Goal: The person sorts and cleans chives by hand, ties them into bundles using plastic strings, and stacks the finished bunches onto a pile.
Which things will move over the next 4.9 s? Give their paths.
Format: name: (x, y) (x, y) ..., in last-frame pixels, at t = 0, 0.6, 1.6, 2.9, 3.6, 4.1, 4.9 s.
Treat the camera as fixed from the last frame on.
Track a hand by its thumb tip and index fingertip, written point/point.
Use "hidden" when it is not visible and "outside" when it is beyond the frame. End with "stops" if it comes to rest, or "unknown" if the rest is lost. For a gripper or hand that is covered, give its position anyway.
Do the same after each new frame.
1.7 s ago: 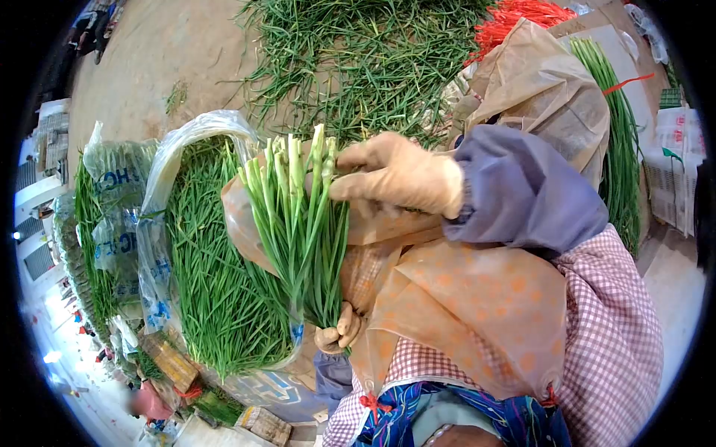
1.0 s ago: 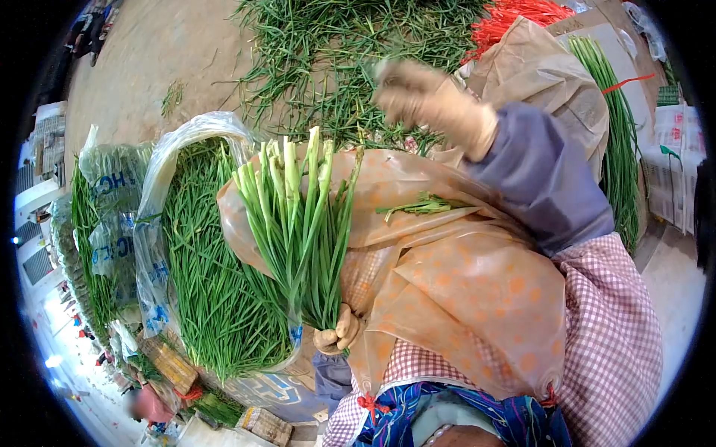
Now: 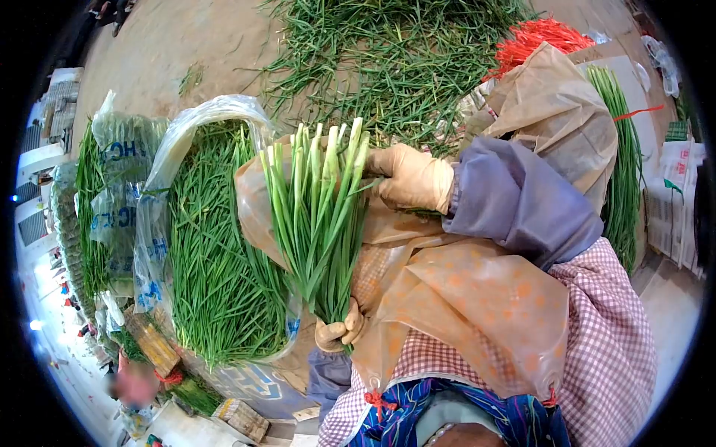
bunch of green chives: (320, 221) (328, 225) (349, 225) (368, 206) (404, 208) (392, 234) (403, 216)
left hand: (340, 327)/(349, 296) (347, 328)/(352, 312) (367, 319)/(346, 284) (340, 310)/(334, 266) (399, 248)/(369, 172) (362, 229)/(385, 193) (378, 237)/(381, 198)
right hand: (364, 189)/(351, 176) (355, 159)/(350, 164) (359, 153)/(364, 162) (382, 103)/(338, 125) (398, 105)/(362, 136) (396, 199)/(359, 178) (444, 13)/outside

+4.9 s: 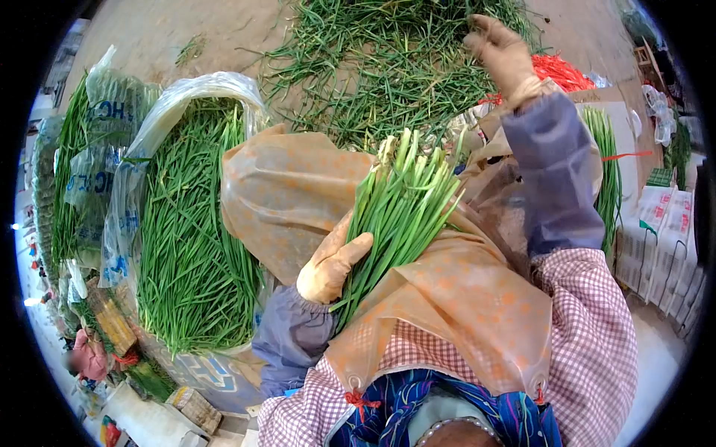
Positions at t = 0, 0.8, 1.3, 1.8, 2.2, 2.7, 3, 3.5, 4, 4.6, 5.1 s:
bunch of green chives: (394, 221) (388, 233) (392, 225) (391, 224) (393, 221) (395, 224) (397, 220) (397, 213) (397, 217) (400, 214) (408, 224)
left hand: (368, 238)/(373, 200) (365, 238)/(376, 206) (364, 234)/(379, 210) (357, 220)/(374, 195) (357, 222)/(373, 197) (359, 218)/(377, 199) (358, 218)/(380, 195) (362, 219)/(381, 195) (377, 228)/(380, 194) (387, 251)/(382, 204) (403, 247)/(397, 205)
right hand: (465, 35)/(466, 17) (361, 188)/(352, 178) (481, 9)/(474, 15) (373, 164)/(374, 149) (436, 51)/(429, 60) (377, 181)/(376, 179) (464, 15)/(460, 10) (384, 73)/(379, 82) (413, 201)/(420, 186) (486, 91)/(484, 69) (457, 136)/(411, 102)

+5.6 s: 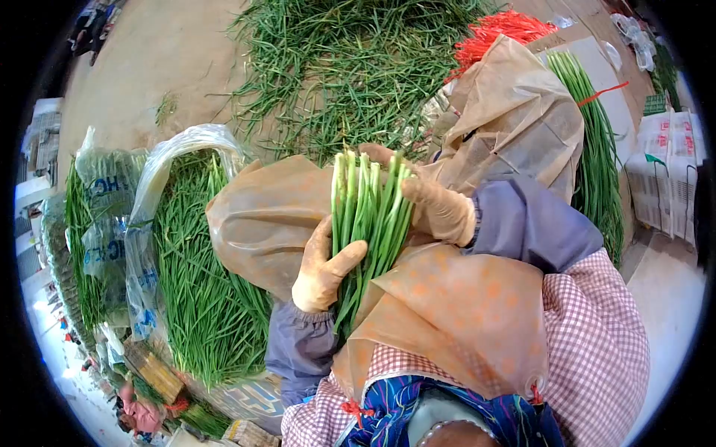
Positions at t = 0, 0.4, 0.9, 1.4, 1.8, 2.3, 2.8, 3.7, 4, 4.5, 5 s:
bunch of green chives: (368, 226) (342, 235) (415, 85) (422, 78) (426, 83) (415, 34) (611, 100) (584, 18) (600, 60) (578, 74) (580, 76)
left hand: (362, 243)/(357, 208) (338, 232)/(352, 206) (313, 256)/(315, 218) (355, 128)/(333, 92) (313, 164)/(308, 146) (371, 57)/(369, 41) (629, 75)/(582, 25) (596, 38)/(579, 11) (605, 80)/(600, 66) (578, 89)/(580, 74) (579, 90)/(581, 74)
right hand: (406, 185)/(365, 154) (323, 144)/(301, 123) outside outside outside (464, 36)/outside (605, 170)/(589, 100) (621, 168)/(620, 166) (620, 160)/(619, 157) (609, 147)/(611, 147) (618, 135)/(619, 132)

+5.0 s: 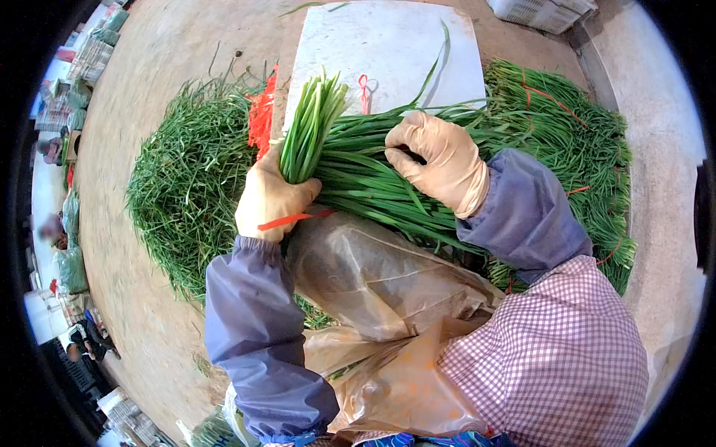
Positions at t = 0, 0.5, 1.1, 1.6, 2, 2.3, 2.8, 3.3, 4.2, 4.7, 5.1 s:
bunch of green chives: (298, 165) (299, 154) (308, 154) (220, 184) (230, 353) (218, 341) (443, 90) (366, 184) (416, 189) stops
left hand: (312, 185)/(300, 152) (321, 175)/(311, 146) (324, 172)/(315, 151) (246, 184)/(232, 172) (196, 392)/(177, 128) (194, 328)/(148, 228) (264, 263)/(239, 229) (257, 212)/(266, 175) (376, 148)/(376, 120) (376, 150)/(379, 125) (373, 151)/(378, 126)
right hand: (394, 154)/(393, 144) (360, 130)/(351, 132) (385, 285)/(377, 275) (517, 113)/(509, 106) (353, 83)/(320, 71) (264, 203)/(235, 111) (446, 179)/(429, 134) (403, 214)/(393, 166) (479, 132)/(474, 118) (514, 88)/(511, 86) (439, 87)/(438, 84)

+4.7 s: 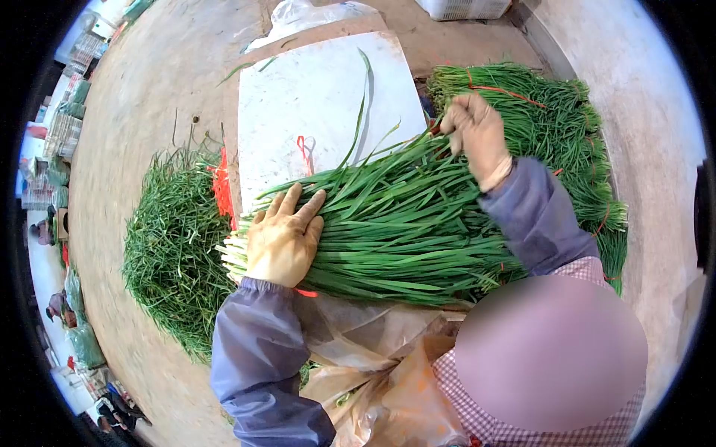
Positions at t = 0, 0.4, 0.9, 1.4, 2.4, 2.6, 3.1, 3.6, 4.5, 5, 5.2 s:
left hand: (319, 220)/(318, 193) (317, 220)/(318, 192) (318, 219)/(318, 191) (317, 220)/(318, 191) (325, 205)/(316, 175) stops
right hand: (446, 112)/(443, 109) (368, 135)/(370, 130) (411, 176)/(415, 161) (474, 63)/(467, 72) (384, 128)/(384, 128) (442, 71)/(439, 85) (421, 138)/(416, 132) (371, 78)/(347, 45) (481, 165)/(470, 159) (512, 126)/(499, 133) (521, 159)/(521, 173)

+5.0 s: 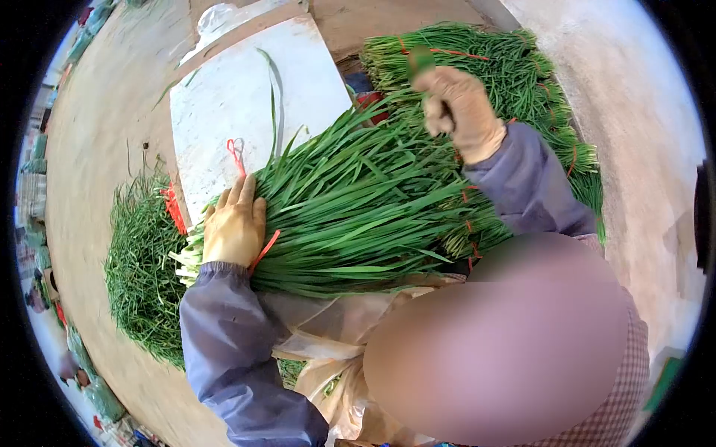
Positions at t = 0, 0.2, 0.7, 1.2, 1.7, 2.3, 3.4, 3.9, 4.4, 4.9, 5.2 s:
red plastic string: (264, 251) (264, 251) (264, 251) (264, 251) (264, 251) (264, 251) (298, 296) (215, 207) (221, 195) stops
left hand: (257, 200)/(247, 176) (258, 201)/(249, 174) (257, 200)/(247, 176) (257, 200)/(247, 176) (258, 200)/(245, 175) (152, 340)/(144, 324) (267, 324)/(259, 310) (223, 231)/(215, 225) (223, 211)/(227, 215) stops
right hand: (428, 78)/(417, 88) (454, 112)/(458, 127) (422, 154)/(427, 157) (429, 149)/(431, 154) (482, 100)/(482, 104) (193, 212)/(206, 209) (235, 173)/(233, 167) (219, 186)/(219, 180) (222, 185)/(219, 179) (222, 190)/(220, 185) (229, 203)/(222, 194)

